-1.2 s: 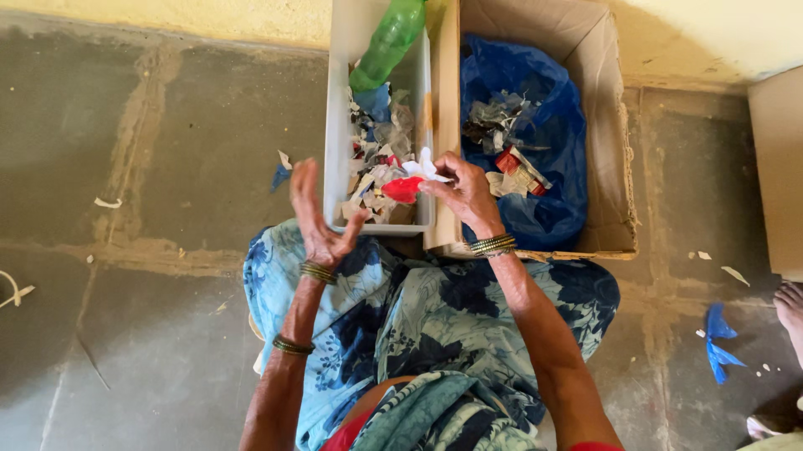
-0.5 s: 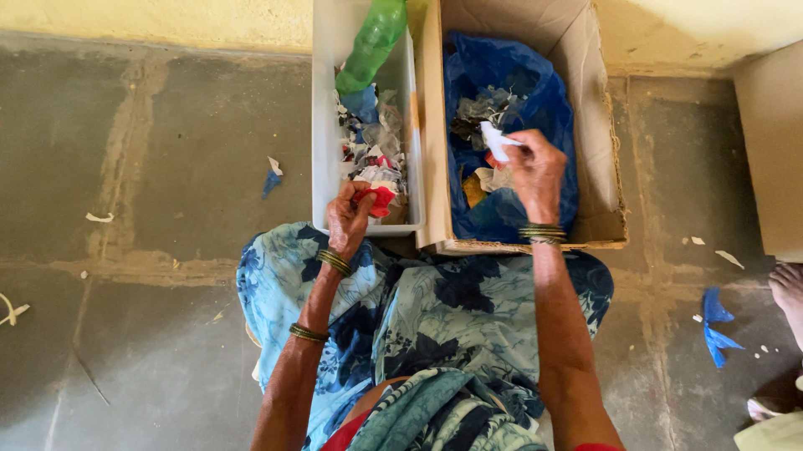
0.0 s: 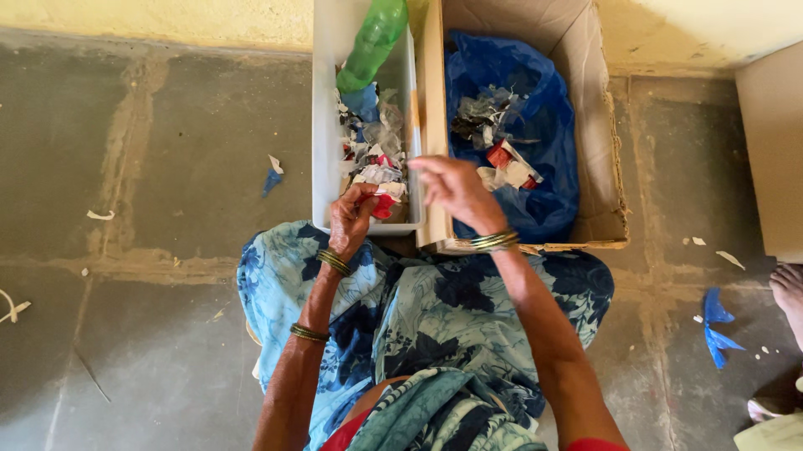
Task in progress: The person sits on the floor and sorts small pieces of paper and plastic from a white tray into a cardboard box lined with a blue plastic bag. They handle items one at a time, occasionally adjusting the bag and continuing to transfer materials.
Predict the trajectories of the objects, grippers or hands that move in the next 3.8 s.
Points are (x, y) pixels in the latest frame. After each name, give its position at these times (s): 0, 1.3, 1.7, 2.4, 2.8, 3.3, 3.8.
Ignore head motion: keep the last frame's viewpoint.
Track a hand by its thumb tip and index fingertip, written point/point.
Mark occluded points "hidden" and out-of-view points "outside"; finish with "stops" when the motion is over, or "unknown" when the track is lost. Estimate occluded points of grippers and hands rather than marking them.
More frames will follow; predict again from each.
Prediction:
red paper scrap: (383, 203) (402, 195) (521, 151) (492, 178) stops
blue and white wrapper: hidden hidden hidden hidden hidden (360, 157) (494, 129)
left hand: (375, 199)/(377, 192) (371, 202)/(363, 188) (337, 213)/(304, 187) (341, 217)/(315, 180) stops
right hand: (426, 174)/(416, 165) (419, 181)/(420, 178) (539, 141)/(542, 136) (362, 171)/(357, 171) (359, 190)/(362, 194) (384, 157)/(386, 159) (516, 137)/(512, 136)

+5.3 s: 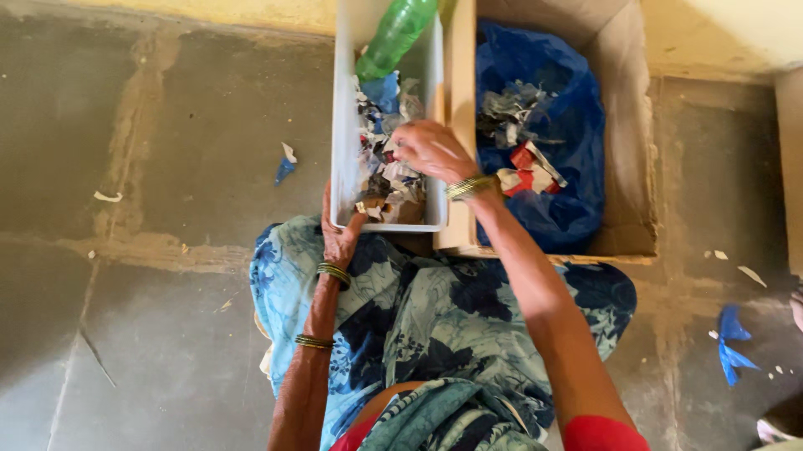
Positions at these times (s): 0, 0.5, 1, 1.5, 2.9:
crumpled white paper piece: hidden hidden (419, 169) (431, 189) (489, 169)
left hand: (362, 215)/(338, 178) (361, 218)/(335, 177) (362, 217)/(337, 178) (362, 207)/(323, 177) (378, 205)/(359, 188)
right hand: (400, 151)/(402, 144) (400, 163)/(402, 165) (417, 160)/(419, 150) (431, 183)/(435, 175) (499, 175)/(498, 170)

